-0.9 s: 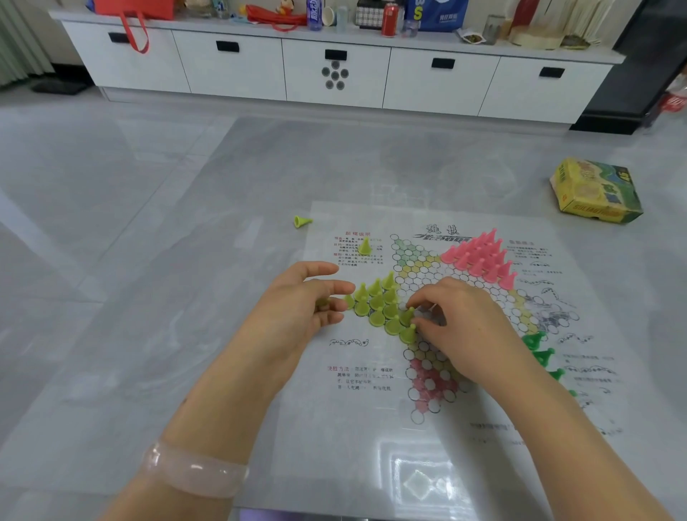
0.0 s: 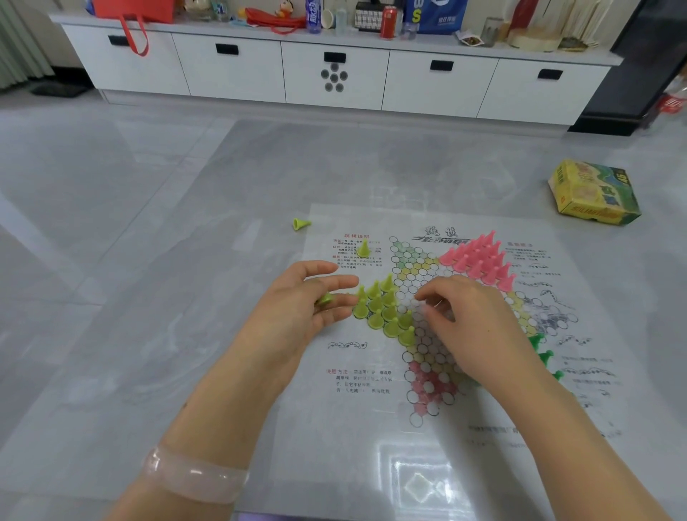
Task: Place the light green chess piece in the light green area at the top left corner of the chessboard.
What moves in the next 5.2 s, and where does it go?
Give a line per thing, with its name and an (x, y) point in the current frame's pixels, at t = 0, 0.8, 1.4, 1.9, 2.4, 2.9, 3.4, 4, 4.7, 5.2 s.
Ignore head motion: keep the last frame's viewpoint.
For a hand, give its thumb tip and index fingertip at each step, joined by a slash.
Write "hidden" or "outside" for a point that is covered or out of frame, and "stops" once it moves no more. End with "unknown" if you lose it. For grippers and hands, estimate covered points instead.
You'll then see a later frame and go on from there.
light green cone chess piece: (324, 300) (402, 273) (443, 249) (449, 253) (420, 285) (404, 300) (403, 305) stops
light green cone chess piece: (301, 223) (301, 223) (320, 223) (316, 243) (310, 274) (302, 276) (303, 277) (303, 277) (341, 282) (324, 274)
light green cone chess piece: (364, 249) (364, 249) (364, 249) (362, 247) (343, 254) (333, 266) (334, 267) (334, 267) (386, 274) (413, 270)
left hand: (331, 280)/(343, 264) (327, 253)/(341, 235) (312, 221)/(317, 217) (365, 239)/(361, 240) (349, 249)/(340, 268) (338, 266)/(338, 260) (338, 267)/(340, 261) (339, 266)/(341, 262) (380, 278)/(373, 273) (333, 281)/(357, 255)
right hand: (421, 299)/(409, 291) (400, 273)/(397, 264) (440, 247)/(437, 240) (447, 250)/(445, 239) (422, 279)/(416, 272) (411, 291)/(401, 288) (410, 295)/(399, 290) (407, 296)/(399, 292) (386, 281)/(377, 266) (416, 268)/(409, 258)

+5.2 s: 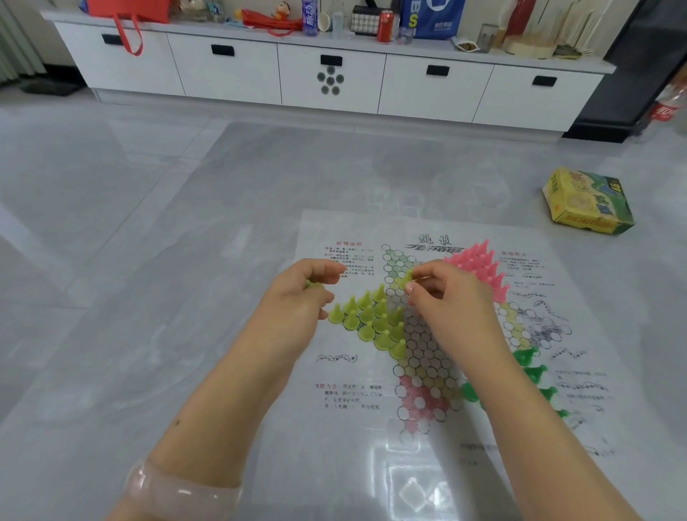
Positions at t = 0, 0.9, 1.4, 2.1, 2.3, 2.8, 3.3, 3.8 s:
light green cone chess piece: (313, 285) (322, 279) (321, 280) (361, 285) (405, 252) (401, 273) (395, 288) (392, 289)
light green cone chess piece: (405, 280) (393, 300) stops
left hand: (322, 292)/(348, 266) (326, 285)/(331, 274) (326, 286)/(331, 275) (359, 293)/(352, 272) (321, 276)/(328, 255) (318, 323)/(310, 275) stops
right hand: (408, 278)/(401, 268) (399, 297)/(390, 288) (400, 297)/(390, 286) (361, 287)/(351, 281) (405, 253)/(399, 241) (408, 268)/(398, 261) (397, 283)/(388, 274) (394, 282)/(385, 278)

